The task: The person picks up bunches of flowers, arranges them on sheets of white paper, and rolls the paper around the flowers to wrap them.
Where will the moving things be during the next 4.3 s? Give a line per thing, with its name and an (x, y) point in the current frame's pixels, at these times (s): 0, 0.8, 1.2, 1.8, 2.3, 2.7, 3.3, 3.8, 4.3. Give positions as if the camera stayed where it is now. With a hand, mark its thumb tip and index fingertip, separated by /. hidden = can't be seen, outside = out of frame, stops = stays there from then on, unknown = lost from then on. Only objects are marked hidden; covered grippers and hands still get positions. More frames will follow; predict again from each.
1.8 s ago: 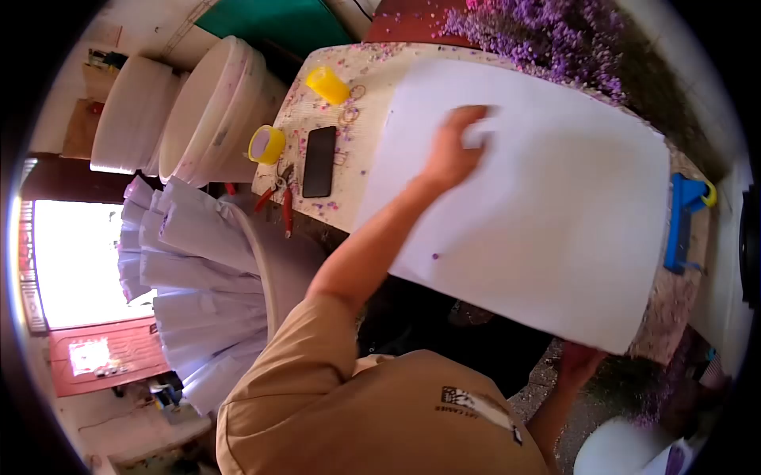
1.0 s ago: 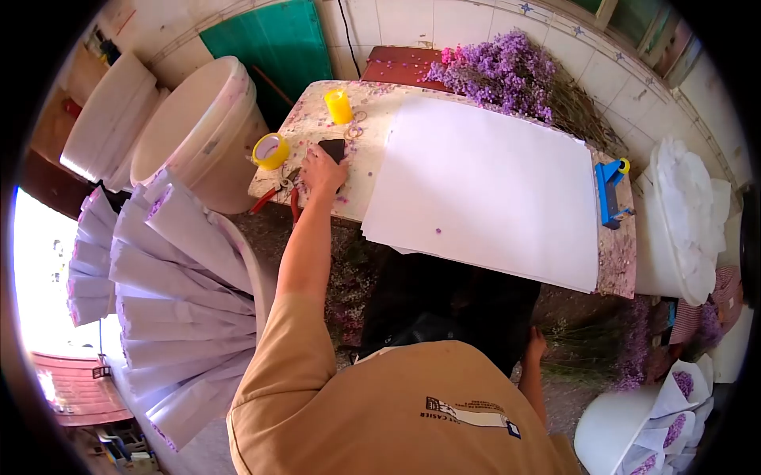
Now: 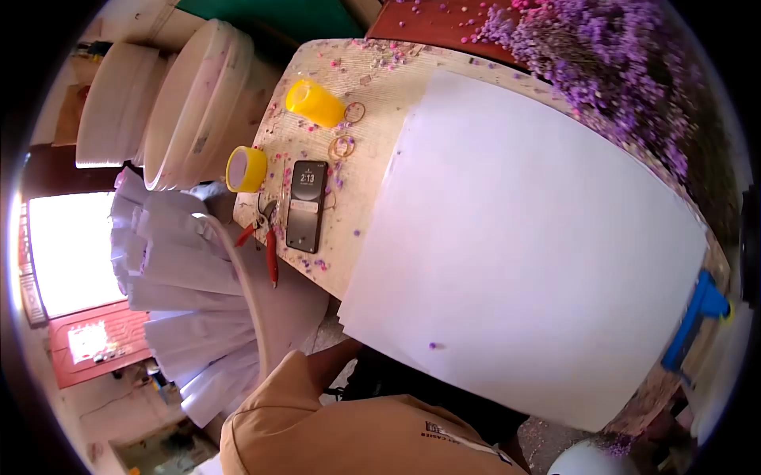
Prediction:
bunch of purple flowers: (601, 428) (601, 428) (601, 428) (601, 428) (607, 428) (619, 451) hidden hidden (546, 288)
left hand: (383, 324)/(392, 330) (359, 313)/(361, 304) (479, 427)/(465, 431) (630, 383)/(621, 386) (633, 389)/(625, 391) (634, 389)/(628, 391) (617, 403)/(622, 398) (488, 368)/(516, 348) (456, 397)/(486, 391)
right hand: (523, 365)/(523, 359) (530, 359)/(540, 343) (527, 376)/(529, 372) (545, 393)/(539, 396) (570, 397)/(564, 396) (587, 441)/(583, 443) unknown

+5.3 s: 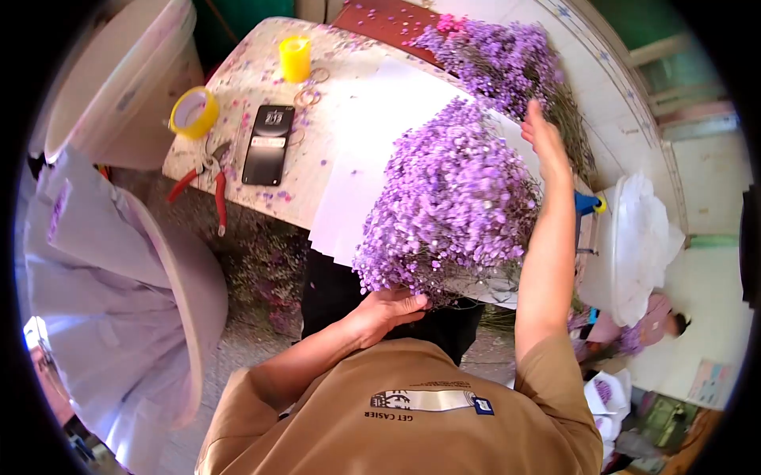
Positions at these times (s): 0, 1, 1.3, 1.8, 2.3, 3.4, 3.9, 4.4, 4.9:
bunch of purple flowers: (452, 208) (436, 203) (432, 219) (426, 216) (485, 212) (591, 270) (563, 253) (531, 229) (477, 203)
thin purple flower sprig: hidden hidden hidden hidden hidden hidden (559, 282) (563, 298) (400, 249)
left hand: (427, 298)/(430, 285) (405, 240)/(410, 225) (421, 243)/(426, 225) (406, 278)/(407, 255) (422, 258)/(428, 226) (560, 302)/(581, 288) (584, 312)/(580, 307) (574, 317)/(569, 311) unknown
right hand: (539, 98)/(529, 115) (458, 215)/(448, 167) (465, 238)/(439, 179) (459, 240)/(451, 152) (555, 289)/(561, 273) (582, 294)/(580, 289) (586, 302)/(577, 299) (591, 287)/(590, 286) (581, 290)/(577, 289)

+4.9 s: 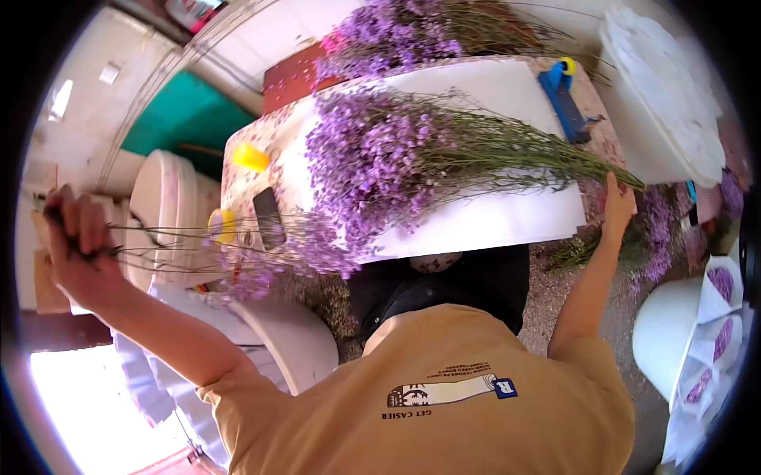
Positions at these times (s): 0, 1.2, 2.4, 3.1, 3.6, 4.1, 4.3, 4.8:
bunch of purple flowers: (428, 160) (401, 162) (365, 188) (391, 193) (377, 186) (354, 178) (354, 165) (365, 161)
left hand: (50, 219)/(62, 201) (396, 253)/(409, 242) (349, 222)/(362, 207) (386, 248)/(389, 222) (412, 279)/(425, 267) (371, 247)/(369, 225) (362, 223)/(361, 200) (381, 220)/(370, 213)
right hand: (614, 171)/(615, 173) (516, 64)/(509, 74) (368, 193)/(342, 153) (427, 181)/(403, 145) (436, 222)/(392, 142) (378, 144)/(360, 112) (377, 107)/(371, 77) (381, 91)/(378, 71)

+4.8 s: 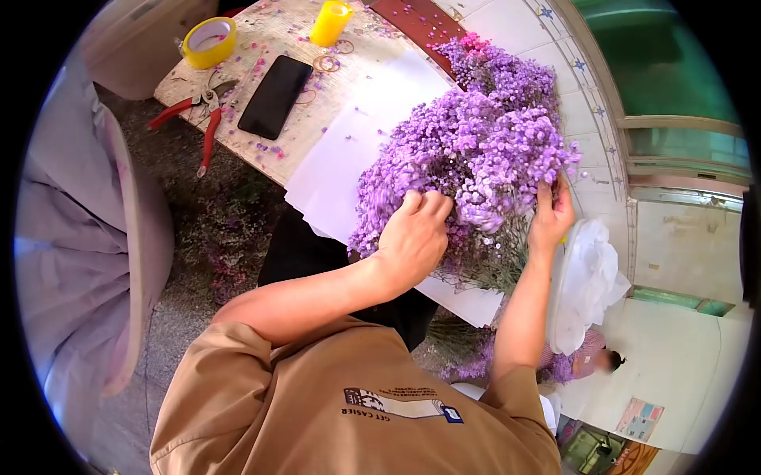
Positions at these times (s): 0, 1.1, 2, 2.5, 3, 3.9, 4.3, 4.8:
bunch of purple flowers: (464, 184) (430, 191) (424, 200) (428, 210) (434, 206) (434, 189) stops
left hand: (438, 244)/(429, 226) (418, 260)/(414, 250) (431, 238)/(428, 201) (425, 337)/(427, 313) (441, 252)/(435, 243) (402, 232)/(402, 255) (378, 240)/(374, 250) (379, 182)/(382, 174)
right hand: (544, 180)/(552, 166) (444, 190)/(438, 173) (448, 165)/(443, 137) (451, 131)/(470, 108) (444, 158)/(435, 132) (421, 166)/(426, 157) (425, 170)/(427, 160) (425, 174)/(428, 163)

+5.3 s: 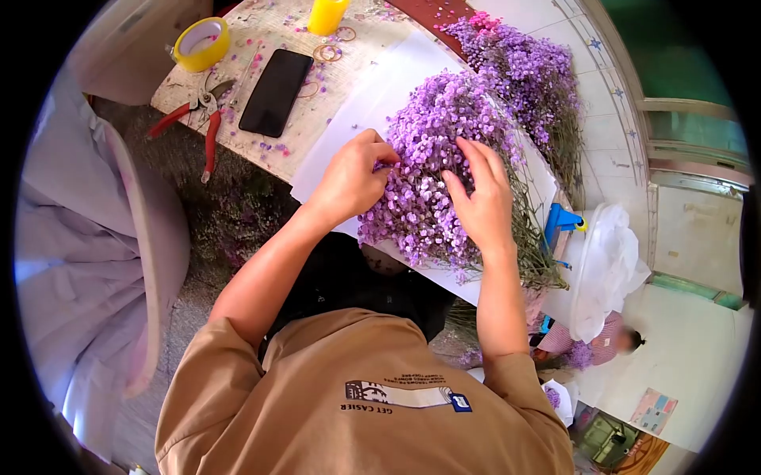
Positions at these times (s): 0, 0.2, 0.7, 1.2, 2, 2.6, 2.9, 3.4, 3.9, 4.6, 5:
left hand: (388, 170)/(394, 163) (379, 151)/(381, 149) (402, 188)/(398, 178) (399, 179)/(396, 169) (392, 170)/(398, 176) (445, 228)/(445, 217) (429, 231)/(423, 226) (427, 214)/(418, 208) (436, 220)/(429, 214) (382, 233)/(377, 240) (462, 177)/(461, 184)
right hand: (454, 172)/(465, 142) (425, 211)/(429, 200) (422, 227)/(424, 216) (427, 229)/(432, 214) (521, 261)/(525, 255) (457, 245)/(455, 229) (451, 254)/(449, 244) (445, 255)/(446, 244) (443, 254)/(447, 238) (543, 171)/(549, 158) (486, 126)/(489, 121)

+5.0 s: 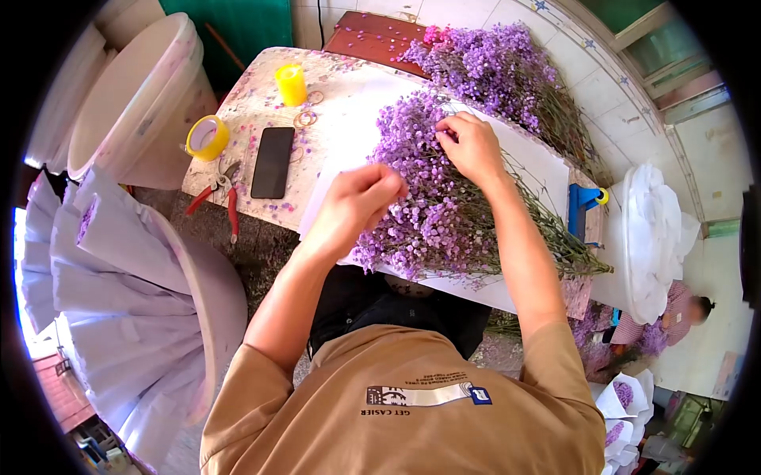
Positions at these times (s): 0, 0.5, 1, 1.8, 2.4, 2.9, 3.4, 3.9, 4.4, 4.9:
left hand: (395, 189)/(402, 195) (435, 139)/(428, 134) (421, 159)/(414, 156) (390, 119)/(392, 121) (393, 140)/(394, 137) (405, 128)/(402, 124) (418, 130)/(409, 122) (362, 101)/(366, 104) (388, 112)/(388, 114) (409, 110)/(404, 108)
right hand: (439, 135)/(442, 129) (443, 130)/(445, 125) (439, 133)/(443, 127) (425, 155)/(423, 149) (431, 153)/(433, 148) (442, 132)/(446, 127) (437, 134)/(442, 131) (424, 153)/(428, 147) (419, 161)/(421, 155) (420, 161)/(421, 155)

